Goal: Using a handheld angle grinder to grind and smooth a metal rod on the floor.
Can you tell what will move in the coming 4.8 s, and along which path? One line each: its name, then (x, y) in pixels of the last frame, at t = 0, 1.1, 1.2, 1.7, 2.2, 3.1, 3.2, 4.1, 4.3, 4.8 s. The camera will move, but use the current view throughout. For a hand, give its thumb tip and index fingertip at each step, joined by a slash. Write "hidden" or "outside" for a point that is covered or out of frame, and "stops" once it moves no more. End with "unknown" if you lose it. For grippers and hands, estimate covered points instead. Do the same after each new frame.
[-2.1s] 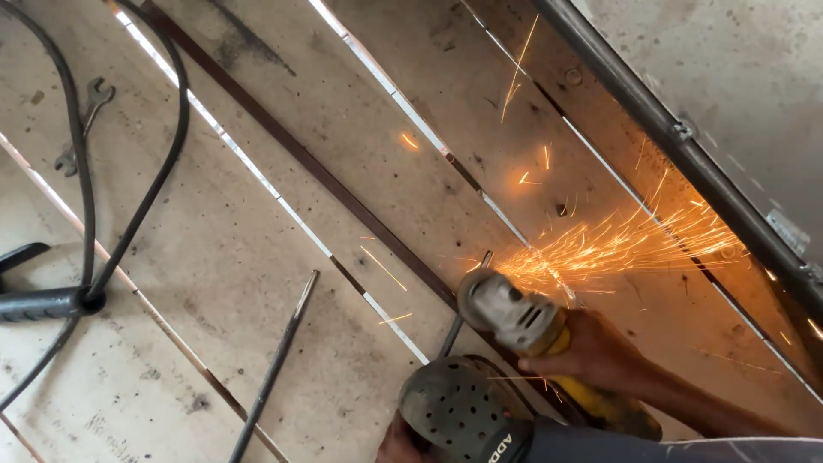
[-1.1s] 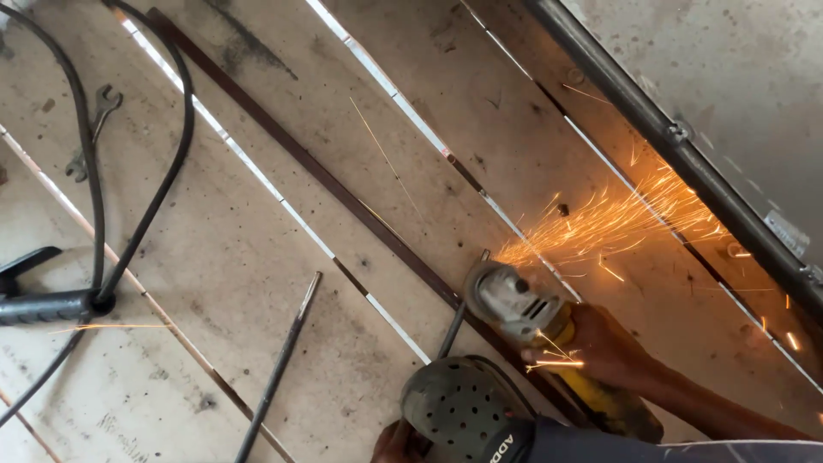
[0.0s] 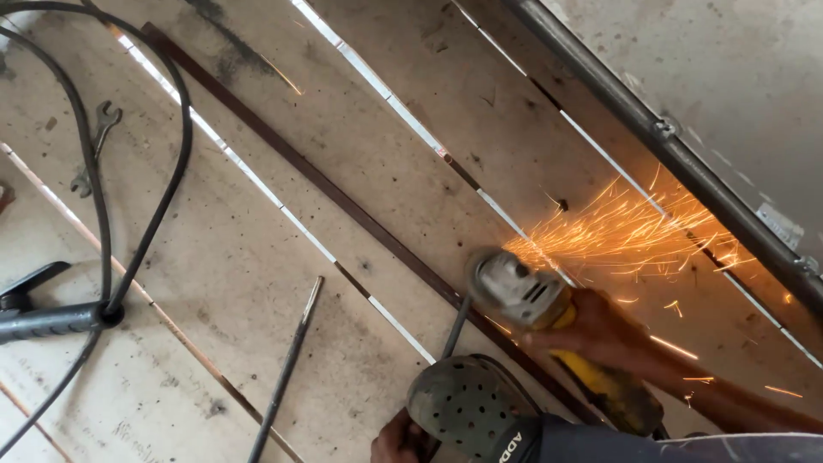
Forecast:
yellow angle grinder: (563, 337) (559, 336) (555, 344) (600, 330) (637, 291) (642, 286) (641, 281) (642, 283) (639, 283) (647, 285)
gray metal rod: (453, 338) (450, 341) (450, 344) (451, 329) (412, 364) (392, 372) (388, 374) (361, 389) (356, 395) (364, 393)
left hand: (417, 422)/(414, 409) (419, 431)/(416, 408) (421, 428)/(417, 404) (419, 431)/(413, 399) (397, 421)/(390, 386) (389, 396)/(392, 365) (386, 385)/(391, 366) (380, 367)/(383, 365) stops
right hand: (529, 343)/(542, 319) (525, 340)/(539, 311) (518, 356)/(526, 315) (566, 308)/(557, 309) (599, 219)/(564, 277) (605, 223)/(575, 275) (604, 223)/(576, 270) (594, 226)/(588, 264) (598, 231)/(585, 264) (601, 233)/(602, 272)

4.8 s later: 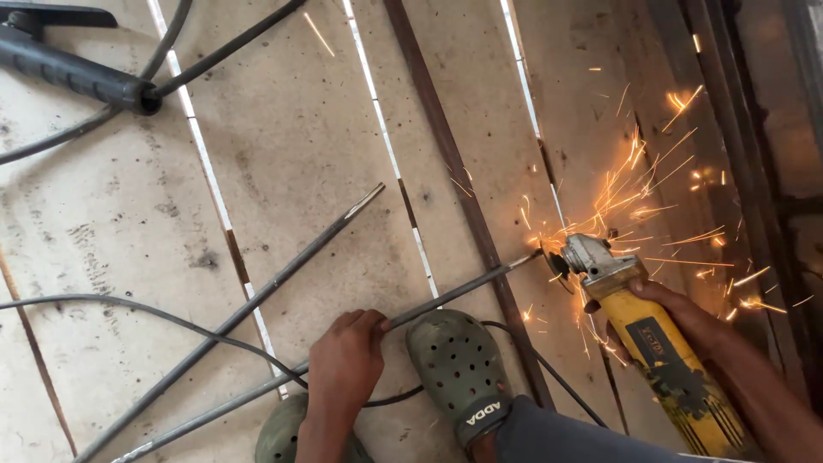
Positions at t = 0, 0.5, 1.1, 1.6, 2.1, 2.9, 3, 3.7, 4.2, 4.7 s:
yellow angle grinder: (648, 340) (645, 342) (637, 347) (623, 335) (621, 329) (604, 323) (604, 322) (602, 328) (603, 323) (597, 319)
gray metal rod: (352, 342) (355, 343) (355, 342) (365, 347) (368, 345) (400, 353) stops
left hand: (382, 324)/(381, 324) (378, 330)/(380, 327) (372, 329)/(379, 328) (378, 334)/(384, 332) (379, 336)/(387, 325) (397, 366)/(398, 344) (397, 366)/(398, 346) (392, 360)/(394, 352) (391, 370)/(398, 343) (394, 356)/(396, 349)
right hand: (630, 280)/(605, 316) (624, 285)/(598, 309) (621, 297)/(605, 319) (598, 306)/(607, 310) (596, 297)/(607, 301) (575, 314)/(591, 298) (578, 309)/(593, 300) (572, 313)/(587, 298) (571, 305)/(591, 299) (566, 298)/(586, 289)

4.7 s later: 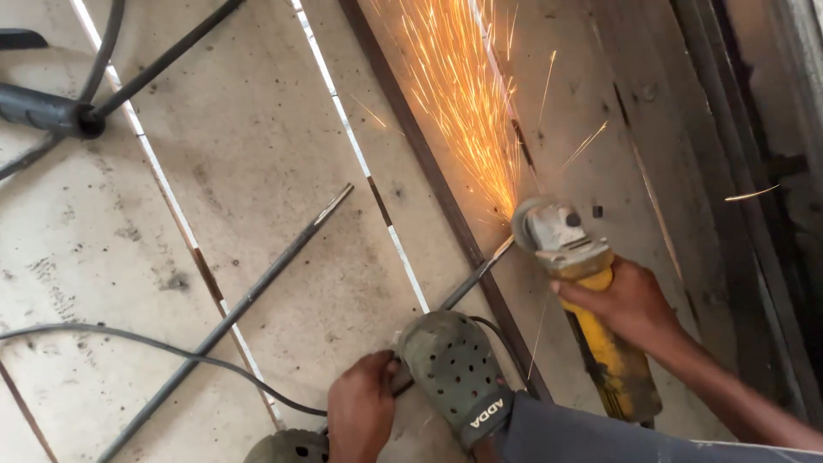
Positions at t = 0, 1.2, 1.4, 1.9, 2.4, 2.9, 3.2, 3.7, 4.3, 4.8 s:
yellow angle grinder: (592, 306) (590, 296) (588, 293) (589, 292) (606, 298) (596, 294) (592, 298) (594, 294) (590, 285) (602, 291)
gray metal rod: (397, 363) (382, 362) (343, 343) (99, 349) (345, 357) (360, 344) (375, 354) (390, 356) stops
left hand: (390, 363)/(392, 356) (381, 355)/(385, 363) (363, 319)/(361, 326) outside (304, 385)/(316, 366) (373, 337)/(372, 320) (374, 377)/(380, 353) (381, 373)/(379, 359) (609, 344)/(544, 289) (667, 331)/(605, 285)
right hand: (558, 289)/(579, 277) (582, 266)/(582, 270) (584, 266)/(580, 269) (582, 265)/(581, 269) (604, 262)/(594, 271) (590, 265)/(583, 268) (582, 274)/(578, 271) (578, 276)/(582, 267) (555, 268)/(577, 257) (540, 265)/(564, 265)

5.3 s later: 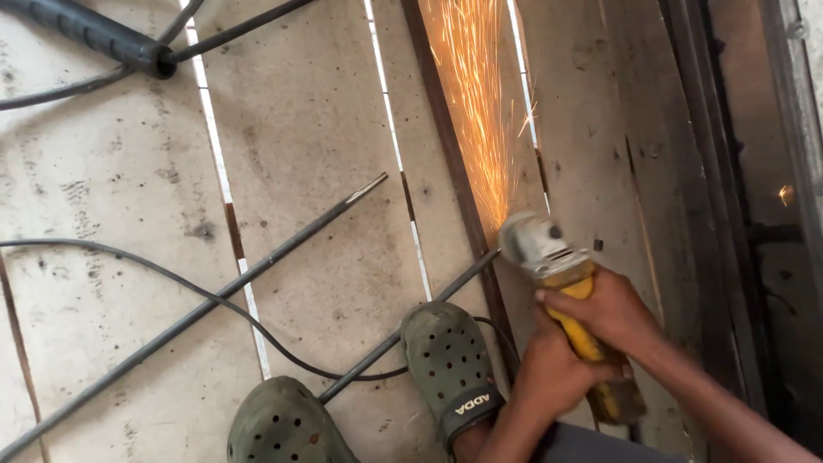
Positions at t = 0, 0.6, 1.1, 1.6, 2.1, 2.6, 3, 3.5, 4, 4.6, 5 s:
yellow angle grinder: (575, 313) (550, 305) (564, 302) (565, 296) (577, 286) (576, 277) (573, 274) (556, 303) (568, 293) (541, 299) (542, 303)
gray metal rod: (383, 347) (374, 349) (375, 344) (383, 344) (378, 343) (377, 344) (372, 345) (374, 341) (369, 341) (363, 353) (359, 348)
left hand: (626, 369)/(562, 305) (371, 353)/(378, 330) (375, 365)/(385, 322) (381, 351)/(396, 321) (387, 353)/(395, 313) (389, 353)/(395, 310) (387, 349)/(395, 308) (392, 353)/(395, 303) (395, 348)/(395, 300) (390, 340)/(398, 303) (390, 339)/(396, 298)
right hand: (543, 296)/(557, 279) (525, 303)/(541, 281) (535, 293)/(557, 275) (534, 289)/(555, 271) (550, 275)/(570, 261) (545, 262)/(565, 249) (543, 265)/(568, 252) (519, 298)/(542, 267) (519, 272)/(549, 261) (507, 294)/(531, 265) (504, 300)/(526, 280)

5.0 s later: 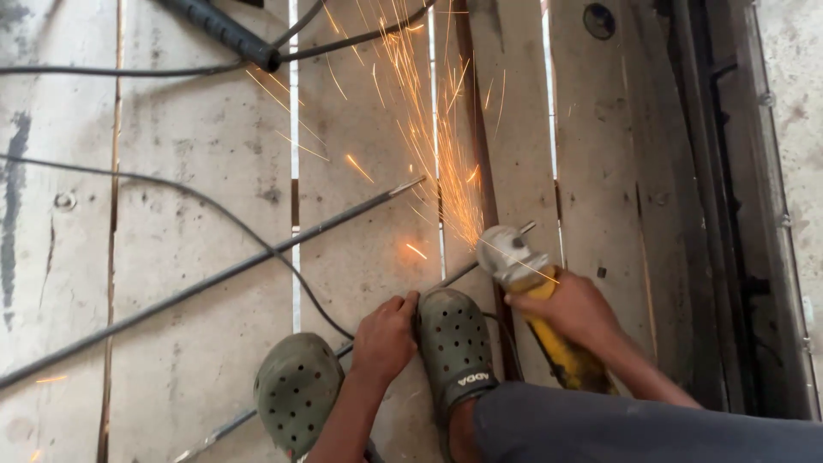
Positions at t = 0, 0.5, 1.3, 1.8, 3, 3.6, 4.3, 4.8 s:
yellow angle grinder: (544, 313) (566, 298) (630, 311) (612, 303) (572, 266) (584, 248) (580, 249) (574, 254)
gray metal rod: (375, 331) (368, 330) (412, 180) (383, 279) (361, 286) stops
left hand: (404, 327)/(415, 292) (402, 317)/(412, 285) (403, 188)/(419, 198) (417, 270)/(414, 270) (416, 261)/(410, 260) (413, 266)/(416, 246) (414, 262)/(419, 234) (417, 259)/(418, 241)
right hand: (511, 303)/(532, 293) (531, 271)/(556, 280) (629, 272)/(623, 278) (604, 274)/(604, 274) (539, 241)/(558, 246) (557, 217)/(571, 224) (537, 224)/(561, 231) (542, 228)/(563, 236)

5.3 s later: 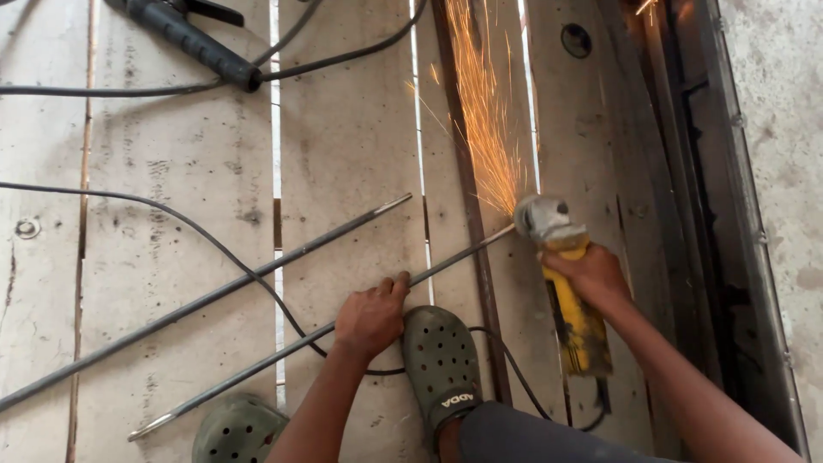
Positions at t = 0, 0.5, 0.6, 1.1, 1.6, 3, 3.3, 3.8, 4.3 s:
yellow angle grinder: (570, 283) (571, 284) (555, 293) (548, 297) (550, 286) (595, 281) (572, 280) (575, 278) (571, 266)
gray metal rod: (341, 322) (348, 319) (346, 321) (343, 317) (341, 319) (356, 310) (352, 310) stops
right hand: (541, 259)/(564, 265) (543, 258)/(556, 268) (522, 276)/(541, 273) (514, 268)/(535, 275) (524, 259)/(540, 267) (576, 241)/(581, 262) (545, 250)/(563, 261) (559, 243)/(567, 255) (543, 237)/(558, 247)

